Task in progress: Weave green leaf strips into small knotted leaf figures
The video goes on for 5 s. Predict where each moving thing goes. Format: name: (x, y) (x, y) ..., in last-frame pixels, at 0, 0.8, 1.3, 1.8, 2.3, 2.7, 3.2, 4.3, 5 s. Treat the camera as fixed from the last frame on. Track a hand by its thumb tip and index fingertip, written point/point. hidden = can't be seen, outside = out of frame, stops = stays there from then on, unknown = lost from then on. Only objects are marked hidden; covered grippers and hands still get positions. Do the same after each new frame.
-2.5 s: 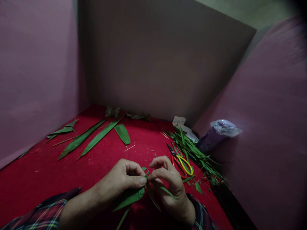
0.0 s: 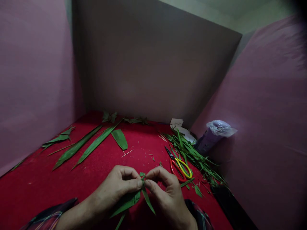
green woven leaf figure: (139, 190) (135, 189) (135, 187) (136, 190) (138, 191) (137, 193) (137, 193) (138, 192) (142, 182)
left hand: (147, 183)/(141, 188) (143, 177)/(139, 184) (142, 176)/(138, 184) (145, 180)/(140, 186) (146, 183)/(141, 188) (147, 182)/(141, 187) stops
right hand: (146, 181)/(146, 182) (154, 184)/(144, 177) (155, 181)/(148, 176) (152, 183)/(146, 181) (148, 180)/(148, 186) (147, 184)/(142, 186) (146, 179)/(145, 183) (148, 182)/(144, 183) (147, 178)/(142, 183)

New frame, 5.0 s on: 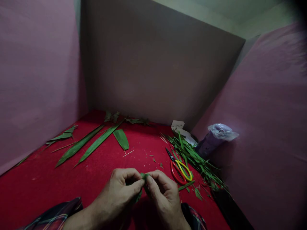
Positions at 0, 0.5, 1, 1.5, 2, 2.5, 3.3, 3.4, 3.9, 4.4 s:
left hand: (147, 180)/(145, 190) (147, 182)/(145, 191) (148, 184)/(147, 194) (147, 184)/(146, 195) (147, 185)/(148, 195) (147, 184)/(147, 194) (146, 181)/(148, 178) (147, 182)/(149, 181) (147, 177)/(143, 179) (147, 180)/(144, 176)
right hand: (148, 178)/(143, 183) (150, 176)/(144, 182) (150, 176)/(145, 183) (149, 175)/(147, 183) (149, 177)/(145, 185) (148, 176)/(148, 189) (150, 177)/(148, 189) (149, 176)/(148, 188) (146, 179)/(145, 185) (149, 179)/(149, 187)

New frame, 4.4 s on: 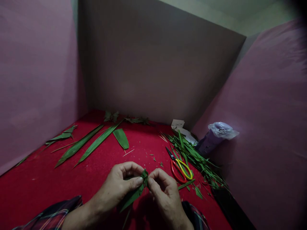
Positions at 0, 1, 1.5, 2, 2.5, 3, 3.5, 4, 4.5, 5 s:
green woven leaf figure: (141, 185) (141, 187) (141, 185) (141, 184) (141, 184) (142, 183) (142, 184) (142, 184) (141, 182) (145, 178)
left hand: (147, 180)/(144, 175) (149, 178)/(145, 179) (148, 175)/(145, 175) (149, 176)/(146, 175) (149, 177)/(146, 176) (148, 175)/(147, 177) (148, 177)/(149, 175) (148, 178)/(148, 181) stops
right hand: (149, 178)/(150, 186) (150, 178)/(148, 184) (149, 181)/(150, 190) (150, 184)/(153, 193) (151, 184)/(153, 193) (149, 182)/(151, 192) (150, 182)/(150, 191) (150, 185)/(151, 195) (146, 182)/(148, 193) (147, 181)/(148, 192)

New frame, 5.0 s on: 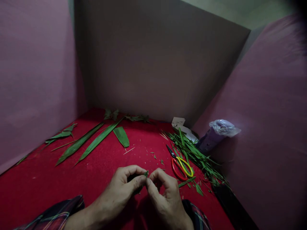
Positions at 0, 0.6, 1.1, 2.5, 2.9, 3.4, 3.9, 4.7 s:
right hand: (148, 179)/(149, 189) (149, 183)/(150, 193) (147, 181)/(149, 191) (150, 182)/(153, 192) (150, 183)/(152, 193) (149, 182)/(152, 194) (152, 180)/(155, 190) (151, 181)/(155, 192)

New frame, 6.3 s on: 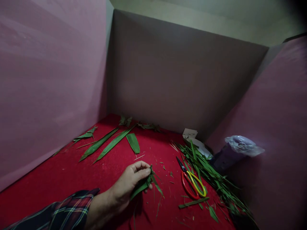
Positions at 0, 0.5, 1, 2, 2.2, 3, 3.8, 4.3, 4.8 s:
green woven leaf figure: (147, 182) (147, 185) (148, 183) (152, 181) (150, 183) (156, 184) (160, 186) (161, 191) (160, 192)
left hand: (154, 169)/(150, 171) (154, 170)/(150, 171) (156, 172)/(152, 176) (158, 172)/(155, 179) (158, 174)/(154, 180) (158, 181)/(153, 183) (151, 193)/(163, 192) (146, 202)/(161, 200) (146, 200)/(156, 200)

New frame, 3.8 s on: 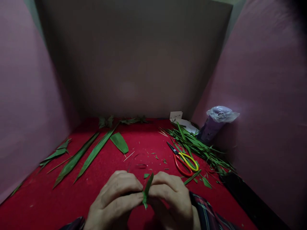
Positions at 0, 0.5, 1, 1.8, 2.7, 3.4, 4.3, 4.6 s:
green woven leaf figure: (147, 190) (148, 198) (147, 199) (141, 203) (139, 205) (141, 208) stops
thin dark looped wire: (140, 162) (135, 165) (135, 168) (133, 166) (134, 168) (135, 169) (136, 165) (137, 164)
left hand: (139, 202)/(149, 200) (129, 224)/(148, 212) (130, 220)/(143, 211) (128, 209)/(143, 208) (128, 209)/(143, 207) (123, 214)/(143, 212) unknown
right hand: (148, 195)/(144, 200) (149, 200)/(146, 204) (150, 200)/(146, 204) (153, 206)/(146, 201) (153, 203)/(145, 203) (156, 213)/(145, 204) (152, 216)/(150, 208) (152, 212)/(147, 207)

